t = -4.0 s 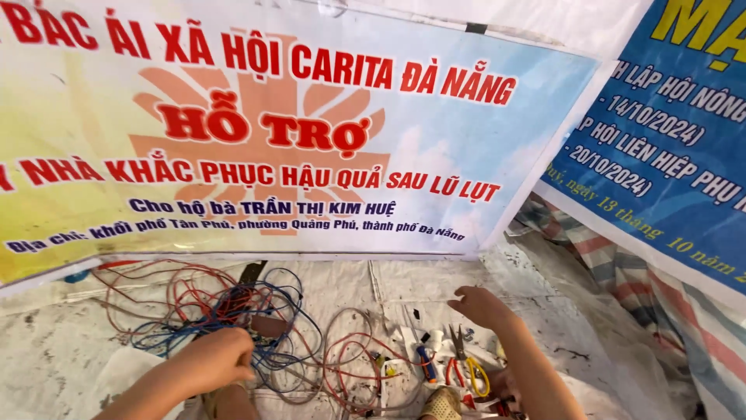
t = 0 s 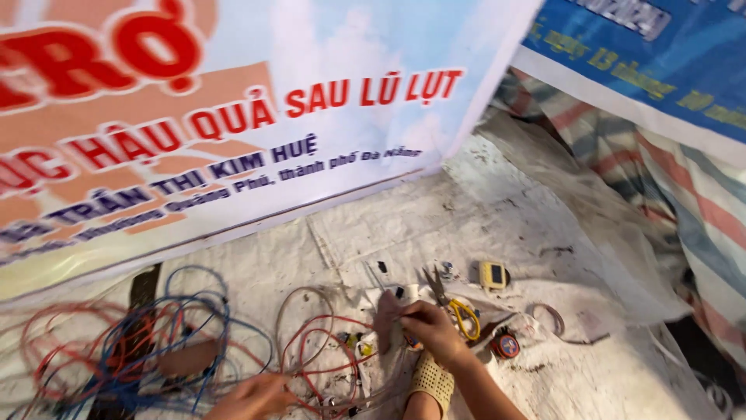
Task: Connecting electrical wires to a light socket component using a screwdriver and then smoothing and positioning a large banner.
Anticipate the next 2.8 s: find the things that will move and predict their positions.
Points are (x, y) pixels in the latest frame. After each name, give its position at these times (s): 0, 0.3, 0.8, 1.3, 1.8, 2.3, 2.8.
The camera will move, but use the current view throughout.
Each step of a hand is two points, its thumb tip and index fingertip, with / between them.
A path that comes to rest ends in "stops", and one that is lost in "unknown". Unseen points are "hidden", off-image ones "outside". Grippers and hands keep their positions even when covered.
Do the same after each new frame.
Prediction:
pinkish-brown cloth: (388, 317) (288, 371) (181, 379) (138, 405) (157, 405) (177, 410) (152, 392)
small black socket component: hidden hidden (236, 397) outside (208, 414) outside outside
left hand: (297, 394)/(299, 383) (302, 364)/(306, 383) (218, 390)/outside outside/(134, 400) outside outside (163, 409)/(167, 405)
right hand: (407, 326)/(405, 318) (319, 386)/(317, 379) (255, 372)/(259, 370) (297, 375)/(278, 380) outside outside (317, 419)/(310, 417)

